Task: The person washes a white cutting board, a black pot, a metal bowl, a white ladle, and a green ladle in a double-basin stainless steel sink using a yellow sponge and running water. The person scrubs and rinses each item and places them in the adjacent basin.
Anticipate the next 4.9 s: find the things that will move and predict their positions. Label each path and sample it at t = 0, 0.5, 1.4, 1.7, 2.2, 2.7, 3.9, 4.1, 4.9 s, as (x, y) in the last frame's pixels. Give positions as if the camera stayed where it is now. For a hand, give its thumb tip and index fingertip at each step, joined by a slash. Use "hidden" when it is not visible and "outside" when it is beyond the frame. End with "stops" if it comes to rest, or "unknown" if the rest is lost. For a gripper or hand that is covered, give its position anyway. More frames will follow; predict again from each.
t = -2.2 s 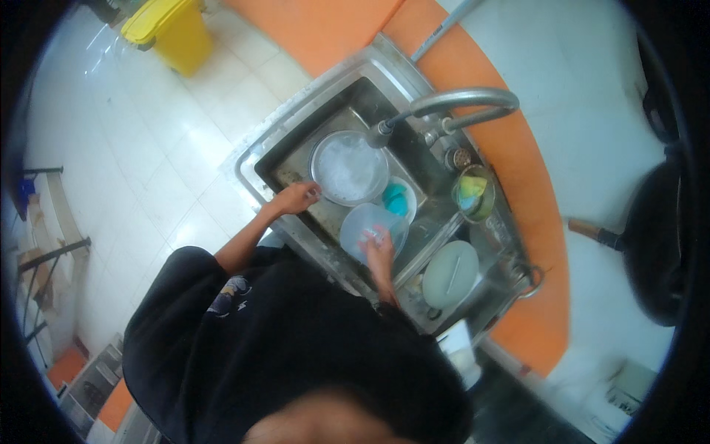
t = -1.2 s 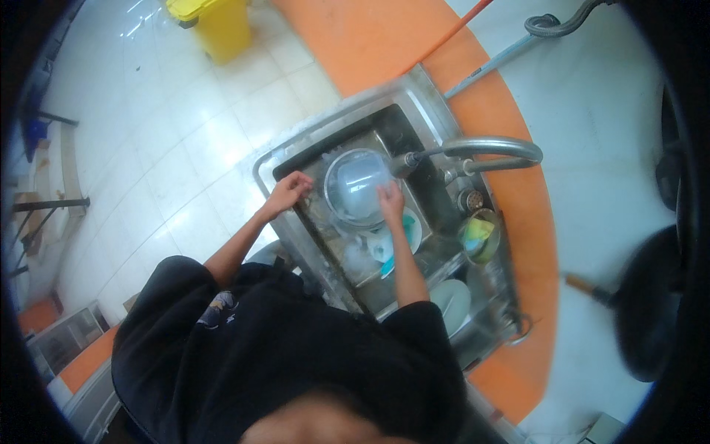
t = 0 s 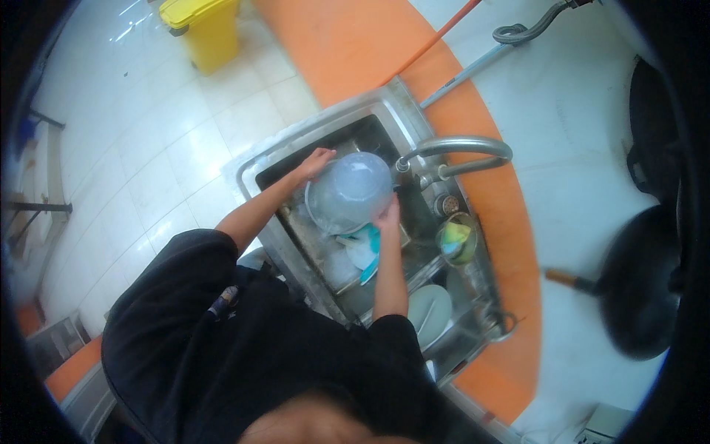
translucent plastic container: (355, 189) (347, 195) (344, 200) (353, 215) (356, 199) (350, 209) (346, 207) (345, 209) (339, 218)
metal faucet spray head: (402, 168) (402, 168) (355, 170) (367, 186) (380, 193) (384, 179) (372, 182) (363, 177) (366, 202)
left hand: (335, 151)/(331, 155) (332, 164)/(335, 175) (318, 168)/(320, 183) (357, 195)/(343, 195) (329, 228)/(340, 228) (333, 237)/(333, 231) (341, 238)/(340, 234) (338, 238)/(338, 233) (336, 192)/(332, 200)
right hand: (392, 191)/(381, 188) (382, 186)/(404, 163) (354, 163)/(359, 155) (364, 178)/(368, 171) (367, 186)/(376, 177) (371, 182)/(382, 169) (368, 185)/(378, 170) (358, 176)/(370, 162) (359, 201)/(371, 189)

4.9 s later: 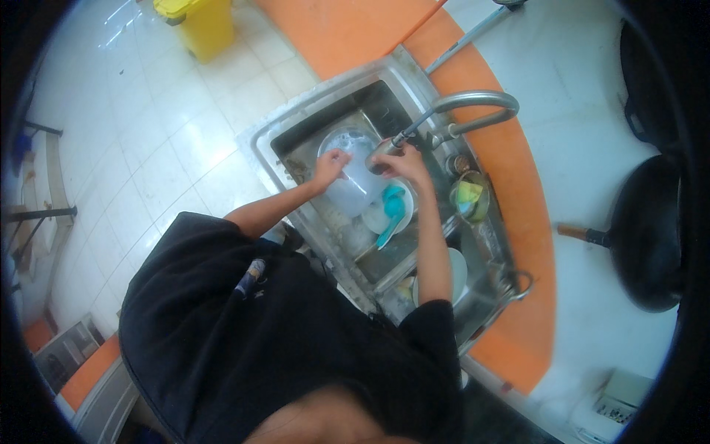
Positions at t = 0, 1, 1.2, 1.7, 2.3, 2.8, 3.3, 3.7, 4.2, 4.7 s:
translucent plastic container: (355, 180) (341, 164) (346, 175) (365, 178) (370, 156) (372, 200) (392, 225) (454, 321) (444, 358) (450, 362)
metal faucet spray head: (384, 155) (389, 143) (383, 140) (381, 153) (389, 160) (398, 136) stops
left hand: (351, 154)/(347, 163) (327, 149)/(335, 155) (335, 139)/(336, 145) (359, 190)/(362, 184) (351, 190)/(357, 191) (365, 186)/(363, 179) (402, 179)/(395, 181) (456, 292)/(458, 280) (458, 357)/(456, 347) (455, 351)/(455, 334)
right hand: (376, 158)/(385, 148) (384, 142)/(393, 132) (382, 137)/(389, 130) (380, 148)/(387, 144) (384, 162)/(391, 149) (370, 183)/(378, 166) (411, 231)/(407, 230) (450, 330)/(449, 320) (418, 371)/(416, 362) (438, 387)/(436, 402)

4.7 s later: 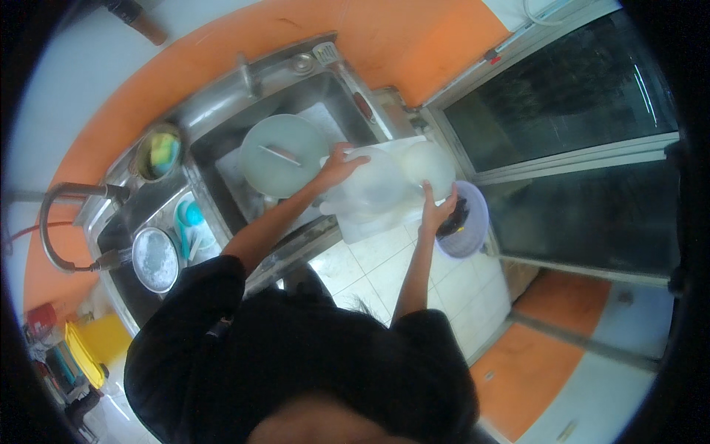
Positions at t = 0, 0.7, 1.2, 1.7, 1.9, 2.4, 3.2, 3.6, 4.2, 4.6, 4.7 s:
teal plastic ladle: (198, 220) (198, 220) (198, 220) (197, 224) (175, 233) (156, 252) (166, 252) (169, 253) (166, 268) (167, 263) (164, 242)
white rice paddle: (201, 240) (201, 240) (201, 240) (206, 249) (190, 257) hidden hidden hidden (212, 291) (176, 298) (159, 288)
left hand: (366, 157)/(349, 146) (229, 216)/(229, 217) (192, 291)/(192, 288) (167, 260)/(173, 256) (152, 244)/(162, 237) (154, 258)/(145, 250) (153, 264)/(159, 260) (199, 300)/(193, 291) (212, 300)/(204, 294) (176, 307)/(179, 308) (163, 296)/(167, 292)
right hand: (427, 184)/(457, 187) (365, 155)/(366, 151) (218, 225)/(221, 199) (211, 235)/(211, 236) (187, 241)/(186, 244) (151, 239)/(144, 226) (164, 258)/(172, 244) (178, 257)/(179, 245) (177, 261)/(179, 255) (180, 264)/(182, 250) (180, 253)/(175, 238)

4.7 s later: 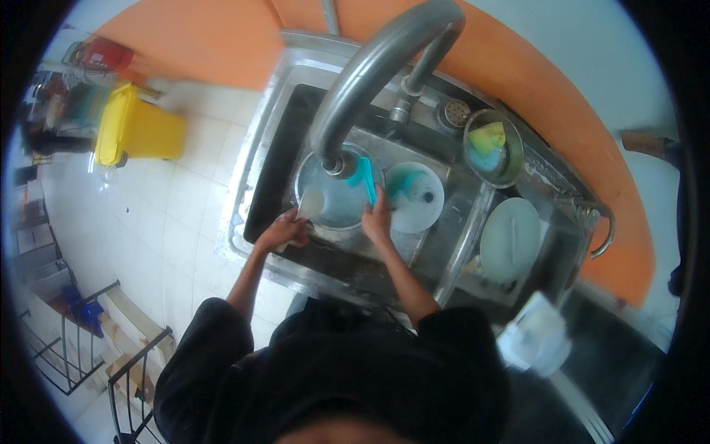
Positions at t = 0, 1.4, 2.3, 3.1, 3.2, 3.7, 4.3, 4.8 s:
teal plastic ladle: (362, 175) (410, 204) (412, 223) (375, 202) (360, 194) (343, 194) (340, 170) (359, 160)
white rice paddle: (308, 206) (339, 176) (355, 179) (344, 188) (335, 183) (324, 177) (308, 174) (335, 177)
left hand: (307, 221)/(310, 217) (334, 184)/(328, 185) (332, 149)/(379, 158) (354, 171)/(354, 166) (349, 180)/(349, 174) (330, 156)/(336, 155) (308, 149)/(320, 157) (340, 171)/(336, 169)
right hand: (365, 203)/(376, 186) (409, 240)/(420, 229) (411, 251)/(414, 245) (377, 224)/(370, 220) (362, 216)/(356, 213) (332, 163)/(332, 153) (352, 167)/(351, 159) (381, 149)/(363, 143)

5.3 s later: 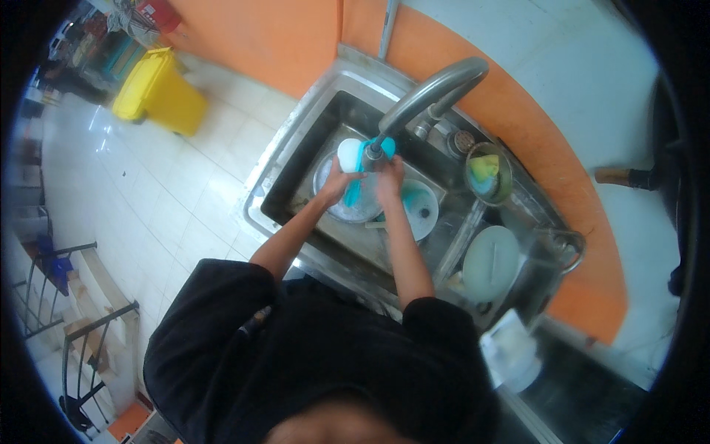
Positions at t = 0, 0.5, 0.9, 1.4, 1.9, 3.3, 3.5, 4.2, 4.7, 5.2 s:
translucent plastic container: (510, 350) (510, 350) (510, 350) (510, 350) (510, 350) (510, 351) (508, 343) (510, 318) (516, 316) (525, 346)
metal faucet spray head: (374, 155) (358, 155) (359, 163) (375, 155) (370, 153) stops
teal plastic ladle: (371, 159) (391, 156) (342, 156) (351, 173) (398, 208) (558, 410) (547, 395) (524, 368) (541, 380) (551, 385)
white rice paddle: (349, 159) (345, 179) (341, 194) (355, 196) (371, 197) (536, 375) (525, 364) (500, 339) (520, 347) (511, 331)
left hand: (364, 175)/(353, 157) (380, 166)/(380, 166) (352, 164)/(353, 174) (358, 185)/(357, 187) (368, 212)/(364, 187) (506, 312)/(493, 309) (503, 305)/(495, 309) (497, 282)/(500, 286) (501, 289)/(504, 297) (493, 348)/(493, 352)
right hand: (381, 154)/(386, 154) (353, 172)/(364, 146) (359, 161)/(361, 145) (365, 163)/(368, 143) (352, 221)/(359, 210) (511, 376)/(516, 373) (498, 372)/(501, 372) (481, 348)/(482, 345) (492, 363)/(493, 359) (502, 368)/(509, 364)

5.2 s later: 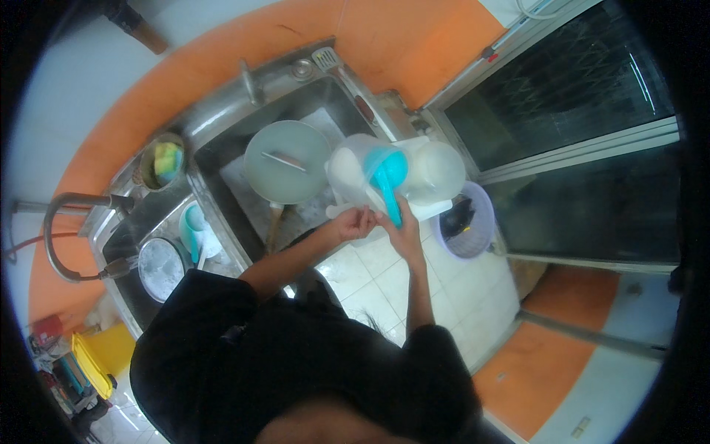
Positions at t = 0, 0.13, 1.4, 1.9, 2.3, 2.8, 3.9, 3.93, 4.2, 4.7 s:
translucent plastic container: (359, 172) (361, 180) (352, 189) (352, 189) (352, 189) (352, 189) hidden hidden hidden hidden
teal plastic ladle: (387, 178) (380, 187) (292, 186) (217, 234) stops
white rice paddle: (349, 175) (356, 184) (384, 184) (384, 184) hidden hidden hidden hidden hidden hidden
teal plastic ladle: (193, 229) (193, 229) (193, 229) (193, 229) (209, 216) (153, 261) (148, 275) (149, 275) (147, 274) (163, 272)
left hand: (370, 201)/(370, 206) (375, 209)/(377, 215) (176, 289)/(183, 283) (181, 285)/(183, 284) (186, 298)/(189, 295) (146, 262)/(154, 252) (152, 265)/(147, 265) (153, 265)/(147, 265) (157, 263)/(147, 264) (166, 266)/(170, 264)
right hand: (378, 214)/(389, 197) (371, 202)/(382, 182) (363, 145)/(382, 136) (208, 239)/(214, 231) (222, 231)/(228, 223) (181, 272)/(178, 256) (125, 265)/(127, 262) (125, 266)/(127, 262) (117, 266)/(125, 264) (118, 267)/(128, 267)

